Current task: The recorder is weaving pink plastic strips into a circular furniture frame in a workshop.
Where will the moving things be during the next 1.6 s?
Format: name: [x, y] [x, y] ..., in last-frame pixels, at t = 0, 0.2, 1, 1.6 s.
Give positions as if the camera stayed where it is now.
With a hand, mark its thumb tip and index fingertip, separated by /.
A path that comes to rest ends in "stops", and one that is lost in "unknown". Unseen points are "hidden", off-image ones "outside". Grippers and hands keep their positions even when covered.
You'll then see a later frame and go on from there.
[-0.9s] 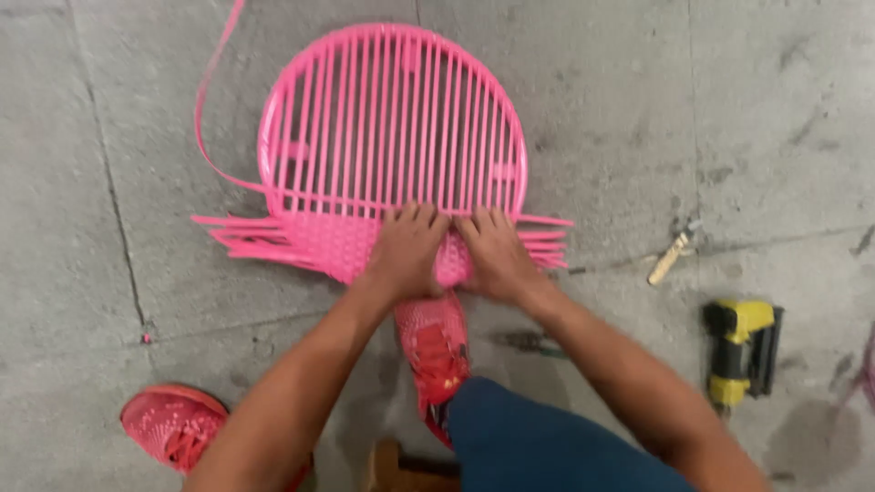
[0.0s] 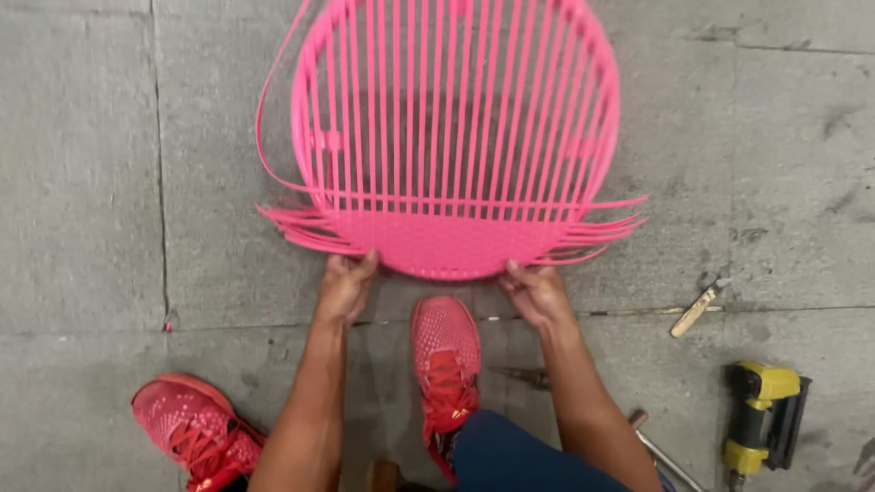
round pink woven furniture frame: [454, 123] [442, 116] [456, 147] [449, 161]
left hand: [374, 255]/[366, 228] [368, 249]/[360, 226] [336, 220]/[353, 209] [290, 235]/[277, 220]
right hand: [510, 263]/[516, 250] [511, 256]/[514, 237] [525, 246]/[530, 247] [573, 240]/[575, 226]

